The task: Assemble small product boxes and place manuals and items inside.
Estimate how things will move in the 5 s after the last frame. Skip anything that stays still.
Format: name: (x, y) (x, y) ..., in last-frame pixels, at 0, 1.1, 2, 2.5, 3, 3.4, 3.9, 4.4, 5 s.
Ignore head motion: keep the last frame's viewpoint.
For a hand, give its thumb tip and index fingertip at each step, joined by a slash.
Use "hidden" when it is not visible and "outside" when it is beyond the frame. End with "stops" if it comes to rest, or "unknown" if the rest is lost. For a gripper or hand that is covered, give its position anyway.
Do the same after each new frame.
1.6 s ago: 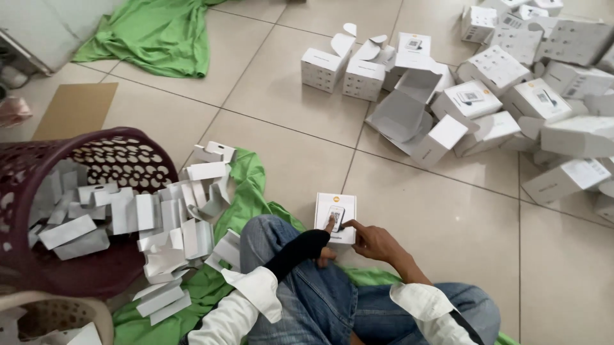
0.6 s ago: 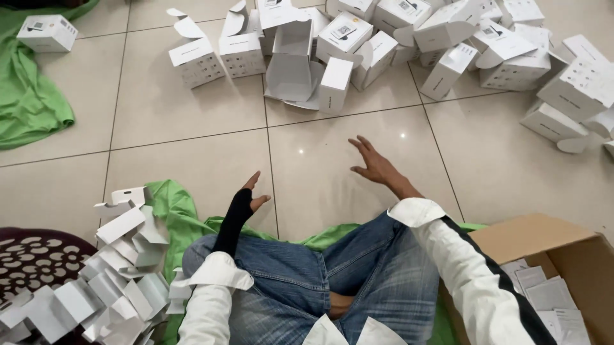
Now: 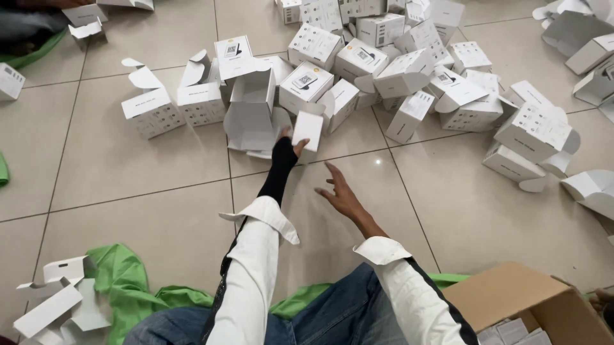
white product box: (307, 134) (278, 272) (286, 278) stops
bunch of paper manuals: hidden hidden hidden outside outside outside outside outside (492, 338)
left hand: (309, 144)/(289, 128) (267, 307)/(253, 279) outside outside outside outside outside/(527, 344) outside/(519, 342) (473, 323)/(472, 312)
right hand: (316, 192)/(324, 163) (336, 329)/(334, 303) outside outside outside outside outside outside outside

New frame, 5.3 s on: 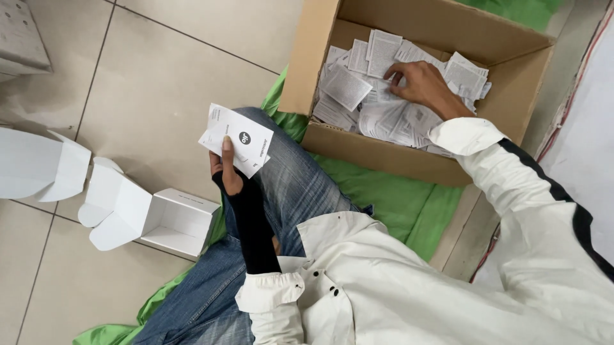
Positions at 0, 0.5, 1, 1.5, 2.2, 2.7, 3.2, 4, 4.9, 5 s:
bunch of paper manuals: (237, 138) (238, 149) (212, 204) (170, 241) (169, 251) (169, 251) (169, 251) (169, 251) hidden hidden
small white packet: hidden hidden (206, 176) (154, 261) hidden hidden hidden hidden hidden hidden
white slotted cardboard insert: hidden hidden outside outside outside outside outside (216, 318) (160, 260) (164, 257)
left hand: (232, 131)/(229, 117) (223, 157)/(221, 145) (195, 221)/(195, 219) (171, 248)/(166, 240) outside outside outside (212, 303)/(154, 288) (146, 260)/(131, 255) (153, 257)/(136, 255)
right hand: (390, 92)/(387, 77) (377, 88)/(379, 75) (216, 173)/(211, 167) (158, 262)/(153, 251) (113, 328)/(96, 328) outside outside (200, 312)/(179, 321) (157, 236)/(135, 238) (157, 235)/(138, 236)

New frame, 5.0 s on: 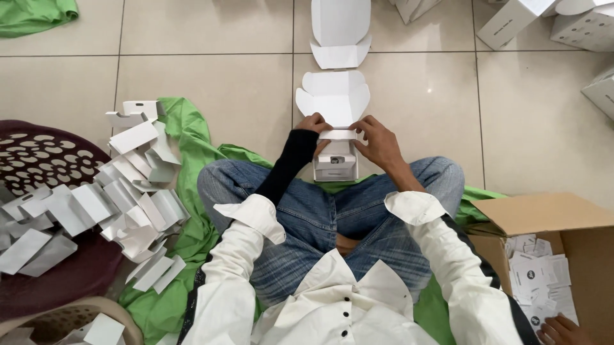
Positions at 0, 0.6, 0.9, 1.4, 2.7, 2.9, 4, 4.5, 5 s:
white slotted cardboard insert: (336, 153) (340, 158) (337, 153) (349, 164) (349, 164) (349, 164) (349, 164) (349, 164) hidden
white cardboard insert with round hole: hidden hidden hidden hidden outside (81, 323) (357, 141) (358, 142) (354, 146)
left hand: (328, 143)/(330, 129) (327, 145)/(331, 139) (320, 152)/(322, 139) (145, 332)/(125, 323) outside (169, 297)/(128, 279) (336, 149)/(331, 119) stops
right hand: (353, 143)/(352, 130) (353, 145)/(346, 138) (346, 142)/(341, 129) (153, 276)/(126, 258) (162, 286)/(165, 292) (195, 256)/(190, 251) (377, 154)/(372, 115) (376, 157)/(374, 115) (370, 146)/(371, 116)

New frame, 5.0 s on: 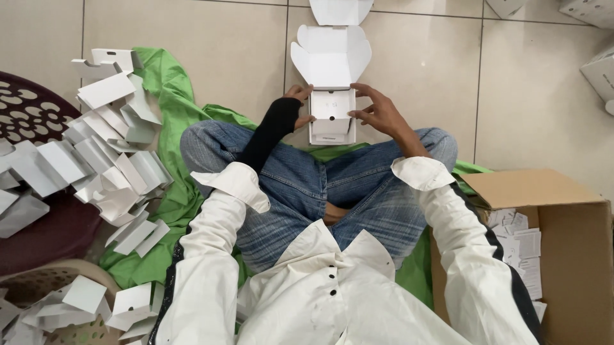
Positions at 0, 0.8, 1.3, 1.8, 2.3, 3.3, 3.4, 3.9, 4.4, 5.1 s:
left hand: (314, 119)/(312, 84) (327, 103)/(295, 64) (293, 64)/(305, 80) (307, 106)/(297, 90) (299, 83)/(301, 83) (317, 103)/(303, 90) (316, 101)/(303, 87) (319, 156)/(308, 133) (313, 151)/(303, 128) (313, 148)/(298, 115)
right hand: (349, 114)/(352, 83) (349, 117)/(374, 76) (392, 62)/(369, 66) (367, 88)/(363, 78) (374, 70)/(365, 79) (346, 112)/(354, 89) (346, 109)/(353, 89) (351, 149)/(358, 129) (353, 153)/(360, 125) (349, 157)/(359, 121)

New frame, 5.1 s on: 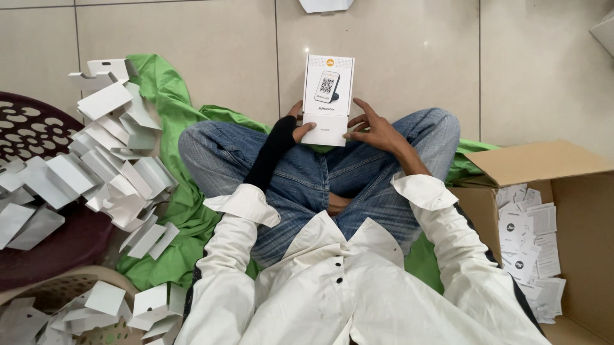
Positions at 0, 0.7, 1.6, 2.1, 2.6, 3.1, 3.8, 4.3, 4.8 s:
white product box: (327, 94) (326, 97) (327, 82) (264, 65) outside outside outside outside hidden
white product box: (326, 6) (326, 6) (326, 6) (326, 6) (326, 6) (326, 6) outside (319, 65) (328, 88)
left hand: (311, 130)/(294, 98) (311, 125)/(293, 95) (314, 118)/(308, 76) (279, 128)/(259, 84) (257, 90)/(221, 48) (306, 8)/outside (329, 121)/(338, 83) (310, 95)/(303, 77) (314, 114)/(296, 87)
right hand: (346, 136)/(355, 98) (345, 138)/(351, 100) (344, 115)/(335, 88) (303, 113)/(272, 92) (293, 99)/(271, 68) (351, 0)/outside (361, 26)/(361, 5) (330, 104)/(331, 83) (354, 161)/(353, 142)

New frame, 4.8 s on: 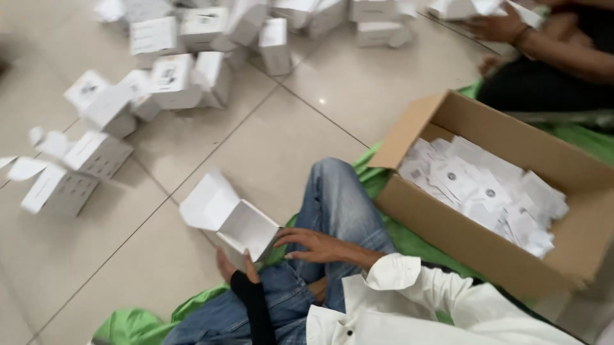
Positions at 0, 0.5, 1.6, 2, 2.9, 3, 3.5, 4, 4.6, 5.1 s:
bunch of paper manuals: hidden (470, 180) (462, 193) (451, 186) (302, 228) (283, 236) (241, 254) (234, 240) stops
left hand: (246, 252)/(218, 249) (395, 171)/(389, 147) (468, 169)/(470, 160) (449, 170)/(448, 166) (279, 225)/(280, 213) (254, 247)/(250, 236) (211, 296)/(200, 291) outside outside outside
right hand: (290, 256)/(276, 246) (471, 177)/(470, 163) (470, 188)/(473, 175) (455, 159)/(455, 155) (297, 223)/(302, 213) (276, 235)/(277, 228) (231, 261)/(222, 244) outside outside (130, 339)/(110, 310)

